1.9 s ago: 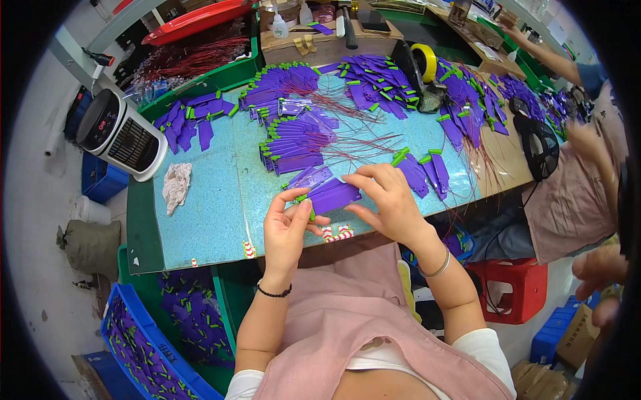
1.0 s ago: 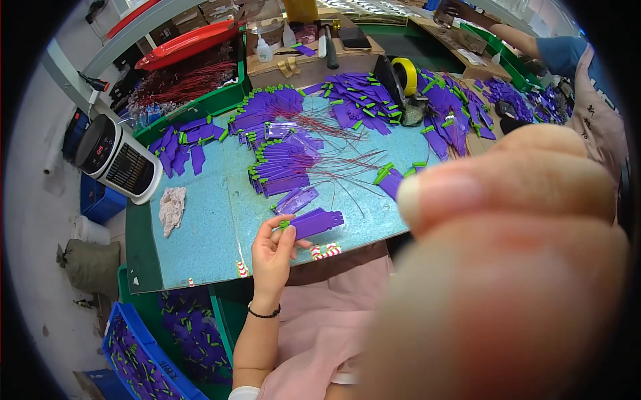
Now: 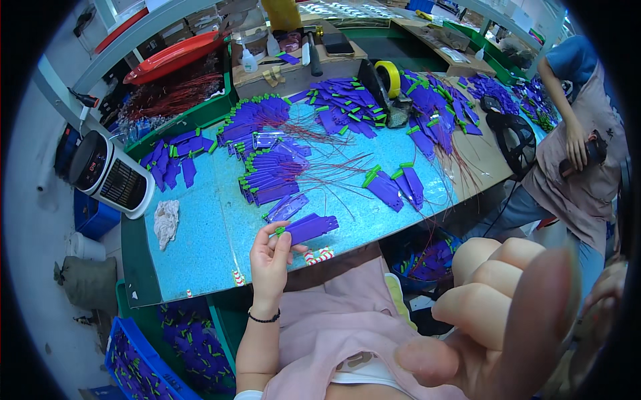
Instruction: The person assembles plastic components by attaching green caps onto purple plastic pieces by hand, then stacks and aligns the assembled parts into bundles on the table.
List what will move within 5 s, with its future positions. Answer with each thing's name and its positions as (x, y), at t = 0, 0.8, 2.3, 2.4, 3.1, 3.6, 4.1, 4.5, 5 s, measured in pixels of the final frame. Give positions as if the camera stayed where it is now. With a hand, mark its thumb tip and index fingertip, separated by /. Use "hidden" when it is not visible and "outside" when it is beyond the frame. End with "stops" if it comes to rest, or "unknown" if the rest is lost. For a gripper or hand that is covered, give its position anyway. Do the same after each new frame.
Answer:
purple plastic piece with green cap: (309, 228) (303, 218) (309, 238) (312, 237) (298, 234) (300, 242) (300, 230) (325, 239) (333, 248)
left hand: (287, 232)/(287, 223) (283, 228)/(280, 221) (309, 240)/(304, 237) (311, 240)/(305, 237) (304, 234)/(297, 234) (308, 241)/(302, 236) (301, 227)/(299, 207) (329, 251)/(328, 249) (333, 261)/(338, 257)

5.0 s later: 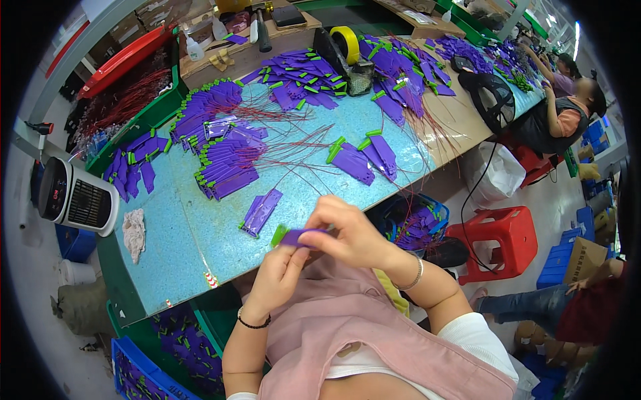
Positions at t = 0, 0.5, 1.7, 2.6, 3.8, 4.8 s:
purple plastic piece with green cap: (298, 238) (368, 161) (368, 161) (368, 161) hidden hidden
purple plastic piece with green cap: (261, 212) (254, 215) (247, 214) (255, 228) (344, 168) (357, 174)
purple plastic piece with green cap: hidden hidden hidden (230, 184) (230, 184) (235, 197)
left hand: (303, 249)/(309, 245) (253, 236)/(237, 219) (238, 221)/(233, 206) (269, 231)/(262, 224) (222, 205)/(208, 181) (218, 215)/(218, 200)
right hand: (304, 238)/(312, 230) (337, 103)/(342, 98) (263, 225)/(242, 211) (275, 220)/(276, 217) (344, 158)/(342, 144) (255, 193)/(254, 175)

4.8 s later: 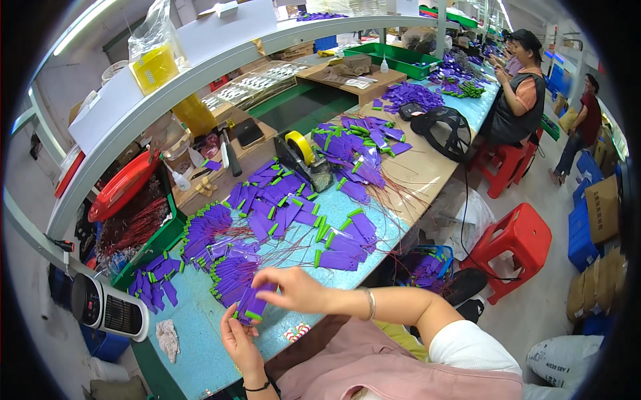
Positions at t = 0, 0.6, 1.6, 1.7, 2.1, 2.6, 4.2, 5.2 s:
purple plastic piece with green cap: (245, 303) (247, 309) (243, 327) (246, 326) (275, 323) (274, 321) (322, 268) (322, 268)
purple plastic piece with green cap: (259, 302) (249, 307) (243, 327) (246, 326) (274, 322) (274, 321) (322, 268) (322, 268)
purple plastic piece with green cap: hidden hidden hidden hidden hidden hidden (254, 314) (277, 328)
left hand: (237, 318)/(234, 306) (235, 319)/(224, 308) (241, 325)/(241, 309) (254, 321)/(263, 313) (291, 331)/(300, 335) (288, 333)/(287, 317) (238, 324)/(235, 319) (265, 324)/(265, 329)
right hand: (260, 298)/(256, 284) (260, 302)/(273, 290) (262, 327)/(268, 325) (268, 322)/(275, 317) (263, 336)/(266, 331) (287, 320)/(288, 313) (266, 314)/(273, 298) (279, 311)/(280, 307)

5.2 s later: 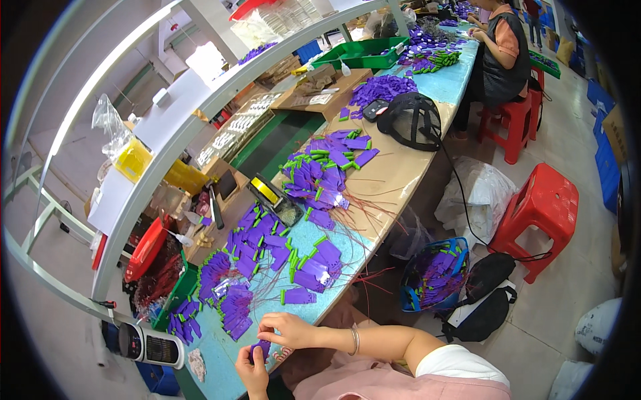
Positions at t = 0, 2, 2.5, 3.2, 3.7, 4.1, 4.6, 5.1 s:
purple plastic piece with green cap: (260, 350) (297, 290) (299, 291) stops
purple plastic piece with green cap: hidden (228, 334) (223, 340) (232, 318) (243, 325) (244, 342) (235, 346) (235, 352)
purple plastic piece with green cap: hidden hidden (231, 296) (231, 315) (243, 325) (244, 342) (235, 346) (235, 352)
left hand: (256, 347)/(259, 351) (245, 342)/(228, 332) (246, 348)/(242, 342) (238, 345)/(230, 337) (242, 345)/(237, 342) (262, 352)/(259, 351) (260, 348)/(273, 349) (290, 352)/(297, 356)
right hand: (260, 337)/(264, 333) (288, 271)/(280, 262) (255, 287)/(246, 275) (245, 336)/(248, 325) (243, 336)/(248, 333) (255, 346)/(262, 340) (258, 344)/(278, 338) (266, 348)/(265, 345)

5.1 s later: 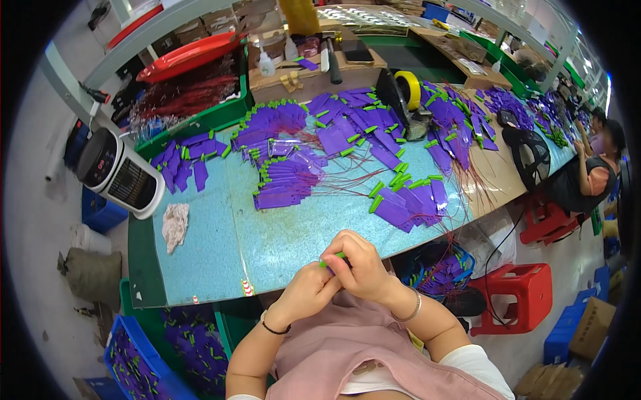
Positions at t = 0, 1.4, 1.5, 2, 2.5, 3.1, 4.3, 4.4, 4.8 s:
purple plastic piece with green cap: (333, 260) (378, 211) (378, 211) hidden hidden hidden hidden hidden hidden
purple plastic piece with green cap: (333, 260) (378, 211) (378, 211) hidden hidden hidden hidden hidden hidden
purple plastic piece with green cap: hidden (302, 221) (301, 220) (288, 230) (275, 242) (291, 239) (338, 221) stops
purple plastic piece with green cap: hidden (329, 224) (317, 227) (291, 230) (278, 243) (294, 240) (342, 221) stops
purple plastic piece with green cap: hidden hidden hidden hidden hidden hidden (272, 202) (272, 209) (273, 223)
left hand: (342, 274)/(338, 281) (280, 227)/(288, 216) (279, 226)/(290, 216) (274, 238)/(272, 230) (289, 238)/(286, 239) (306, 250)/(303, 237) (258, 217)/(250, 193) (264, 222)/(255, 203) (260, 229)/(256, 220)
right hand: (326, 259)/(327, 255) (335, 215)/(336, 201) (322, 224)/(324, 212) (311, 229)/(317, 222) (300, 240)/(312, 238) (291, 249)/(298, 241) (360, 145)/(363, 141) (367, 142)/(371, 138) (374, 139)/(376, 138)

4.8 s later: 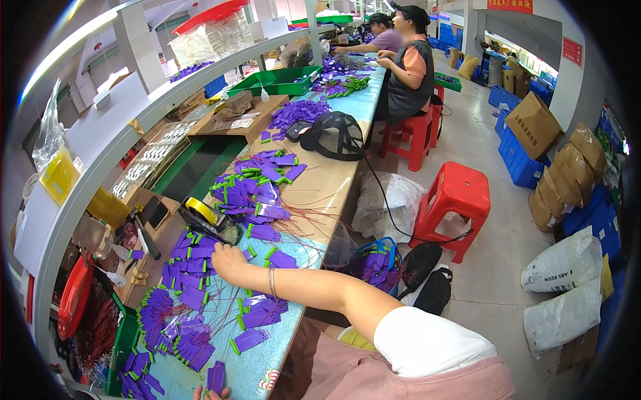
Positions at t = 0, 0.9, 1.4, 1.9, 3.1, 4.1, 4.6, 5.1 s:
purple plastic piece with green cap: (214, 380) (215, 383) (218, 386) (211, 384) (229, 390) (249, 327) hidden hidden
purple plastic piece with green cap: hidden hidden hidden hidden hidden (202, 360) (215, 374) (213, 373)
left hand: (211, 391)/(205, 386) (206, 390)/(204, 381) (214, 388)/(209, 380) (209, 394)/(206, 389) (237, 385)/(236, 380) (206, 373)/(183, 362) (216, 389)/(205, 386) (208, 383)/(200, 374)
right hand: (219, 262)/(220, 258) (214, 368)/(208, 361) (228, 385)/(220, 383) (225, 371)/(221, 357) (223, 380)/(226, 372) (255, 329)/(248, 320) (216, 282)/(209, 272) (216, 373)/(212, 364)

